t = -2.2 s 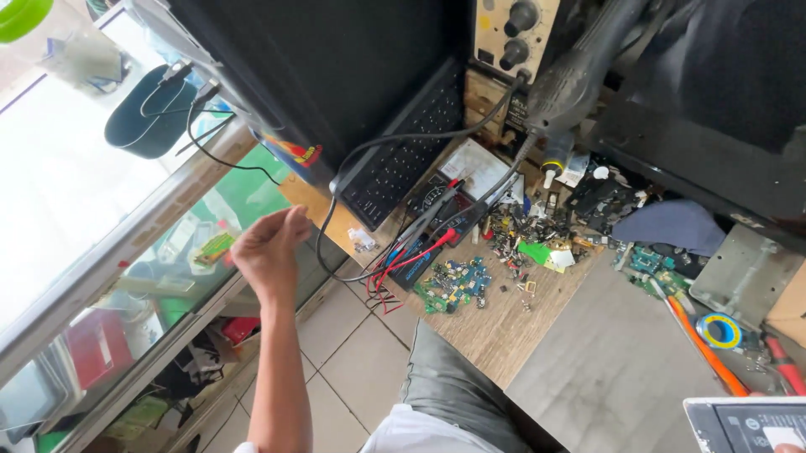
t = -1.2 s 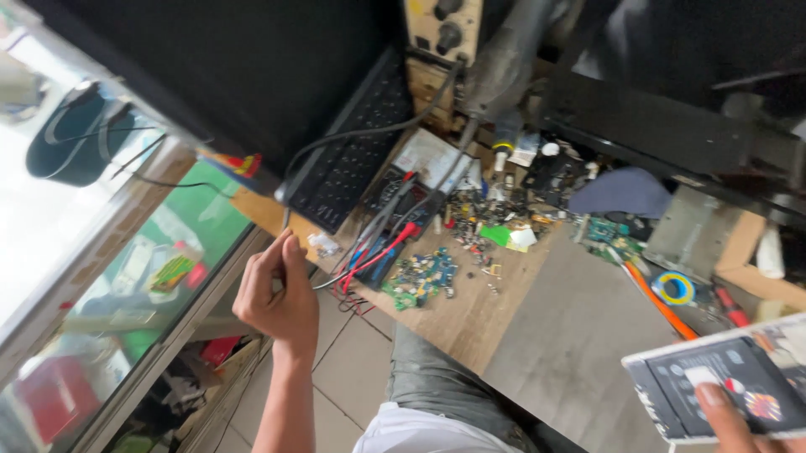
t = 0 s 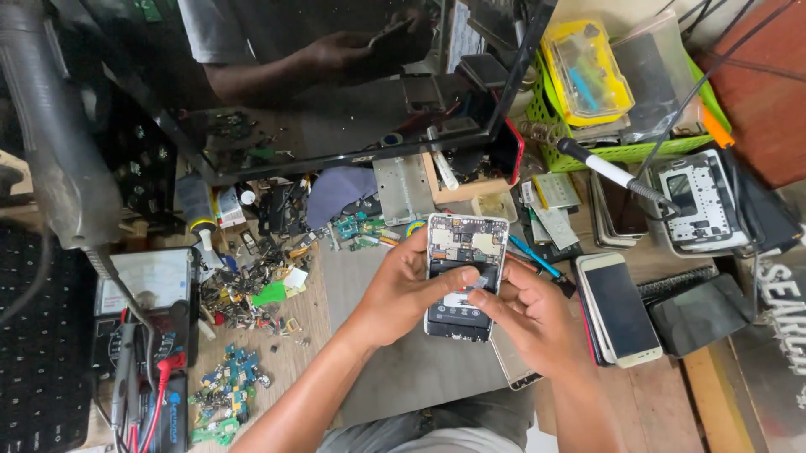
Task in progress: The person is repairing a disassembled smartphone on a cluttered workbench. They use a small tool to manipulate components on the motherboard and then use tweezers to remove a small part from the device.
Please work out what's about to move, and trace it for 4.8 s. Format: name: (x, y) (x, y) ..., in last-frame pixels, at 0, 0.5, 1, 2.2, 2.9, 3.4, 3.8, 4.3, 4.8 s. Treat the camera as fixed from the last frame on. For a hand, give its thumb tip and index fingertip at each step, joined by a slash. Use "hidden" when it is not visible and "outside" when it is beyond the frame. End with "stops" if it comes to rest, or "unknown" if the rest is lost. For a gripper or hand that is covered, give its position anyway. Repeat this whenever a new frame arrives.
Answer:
opened smartphone with exposed battery and motherboard: (463, 277) (453, 264) (458, 269) (454, 259) (416, 261) (423, 273) stops
metal tweezers with red grip: hidden hidden hidden hidden (474, 257) (577, 266) (535, 277) (524, 283) (519, 281)
left hand: (474, 274)/(476, 243) (466, 262)/(461, 234) (475, 271)/(477, 240) (471, 262)/(463, 235) (449, 252)/(427, 218) (456, 272)/(435, 233) (458, 272)/(439, 234) (453, 275)/(405, 221) (456, 274)/(434, 239)
right hand: (476, 294)/(464, 267) (508, 271)/(536, 238) (500, 264)/(527, 242) (503, 259)/(526, 212) (491, 262)/(480, 253) (534, 274)/(539, 261) (496, 280)/(506, 266) (492, 289)/(502, 279) (492, 288)/(499, 278)

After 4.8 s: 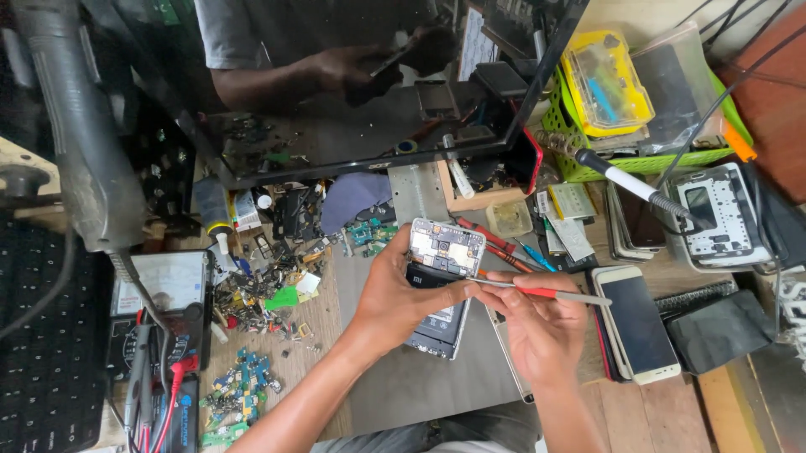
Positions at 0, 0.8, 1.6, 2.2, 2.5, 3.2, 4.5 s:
opened smartphone with exposed battery and motherboard: (441, 287) (450, 283) (461, 269) (466, 273) (467, 275) (449, 301) (464, 282)
metal tweezers with red grip: (540, 292) (599, 283) (571, 320) (564, 324) (570, 305) (624, 283) (533, 333)
left hand: (476, 282)/(453, 246) (477, 285)/(461, 243) (474, 285)/(463, 250) (475, 291)/(465, 251) (475, 291)/(469, 256) (462, 276)/(425, 233) (474, 290)/(457, 274)
right hand: (510, 298)/(518, 287) (563, 283)/(563, 275) (487, 286)/(545, 311) (486, 280)/(542, 312) (491, 278)/(549, 309) (650, 280)/(595, 299) (488, 291)/(532, 307)

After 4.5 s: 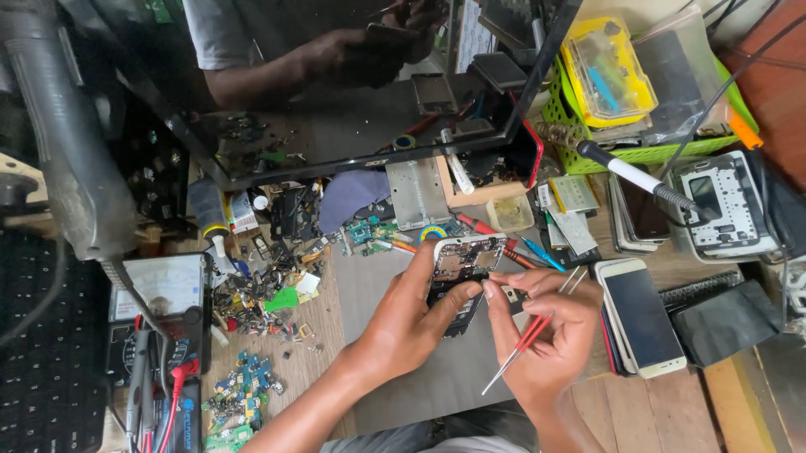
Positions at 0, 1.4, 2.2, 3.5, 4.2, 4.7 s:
opened smartphone with exposed battery and motherboard: (463, 279) (471, 278) (475, 274) (455, 333) (427, 364) (433, 357)
metal tweezers with red grip: (534, 331) (530, 329) (534, 316) (592, 377) (525, 379) (528, 375)
left hand: (473, 287)/(455, 271) (481, 298)/(488, 250) (477, 299)/(484, 254) (485, 331)/(450, 254) (447, 374)/(430, 318) (453, 367)/(434, 306)
right hand: (488, 289)/(533, 304) (492, 288)/(528, 302) (491, 284)/(527, 295) (542, 329)/(569, 339) (477, 354)/(506, 352) (489, 343)/(510, 351)

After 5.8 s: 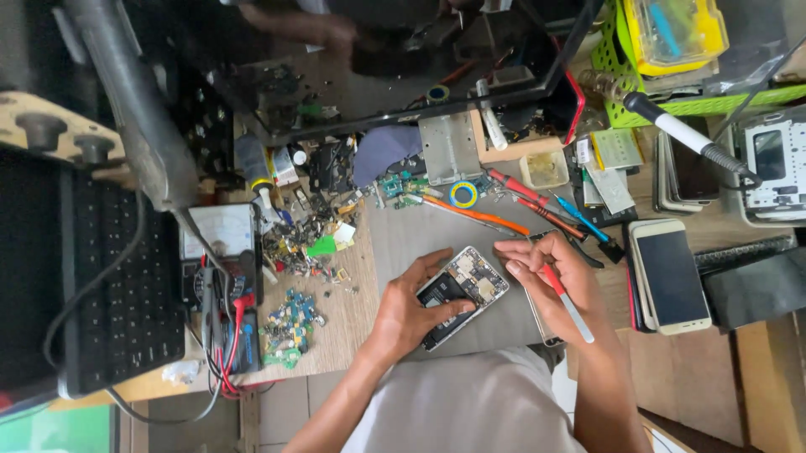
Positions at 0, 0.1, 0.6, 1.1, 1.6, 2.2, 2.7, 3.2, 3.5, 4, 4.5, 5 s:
opened smartphone with exposed battery and motherboard: (458, 297) (459, 296) (458, 298) (473, 270) (434, 251) (417, 261) (408, 251) (407, 253) (411, 258) (411, 257) (416, 259) (409, 261)
metal tweezers with red grip: (557, 288) (554, 287) (546, 288) (592, 282) (559, 303) (632, 285) (561, 298) (596, 313) (559, 299) (552, 299) (523, 315) (573, 279)
left hand: (475, 308)/(449, 248) (472, 309)/(448, 249) (471, 310)/(453, 263) (452, 303)/(419, 247) (444, 274)/(462, 225) (452, 278)/(432, 227) (455, 268)/(440, 241) (452, 261)/(428, 217) (460, 266)/(437, 221) (461, 266)/(439, 221) (461, 268)/(437, 222) (454, 274)/(429, 230)
right hand: (516, 262)/(531, 269) (508, 267)/(526, 273) (500, 272)/(525, 276) (527, 262)/(559, 267) (517, 266)/(549, 277) (629, 248)/(595, 240) (509, 260)/(519, 250) (537, 265)/(509, 256) (506, 253)/(512, 244) (495, 261)/(505, 241) (480, 273)/(481, 265) (520, 258)/(527, 254)

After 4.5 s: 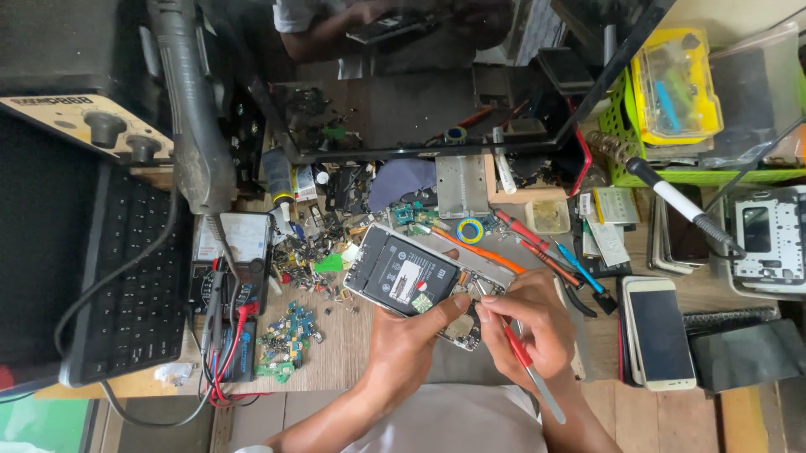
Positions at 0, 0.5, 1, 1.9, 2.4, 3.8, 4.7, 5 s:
opened smartphone with exposed battery and motherboard: (423, 287) (416, 288) (416, 291) (416, 290) (418, 294) (415, 291) (443, 311) (439, 305)
metal tweezers with red grip: (519, 351) (568, 323) (556, 320) (548, 311) (539, 304) (542, 299) (494, 348) (488, 342)
left hand: (465, 300)/(446, 254) (457, 305)/(437, 261) (460, 306)/(448, 270) (461, 308)/(448, 267) (462, 313)/(449, 276) (461, 311)/(444, 267) (455, 352)/(463, 373) (440, 365)/(442, 361)
right hand: (482, 307)/(485, 299) (521, 298)/(527, 294) (503, 298)/(518, 305) (495, 294)/(512, 293) (498, 288)/(506, 286) (504, 282)/(509, 290) (460, 350)/(475, 303) (459, 343)/(488, 332)

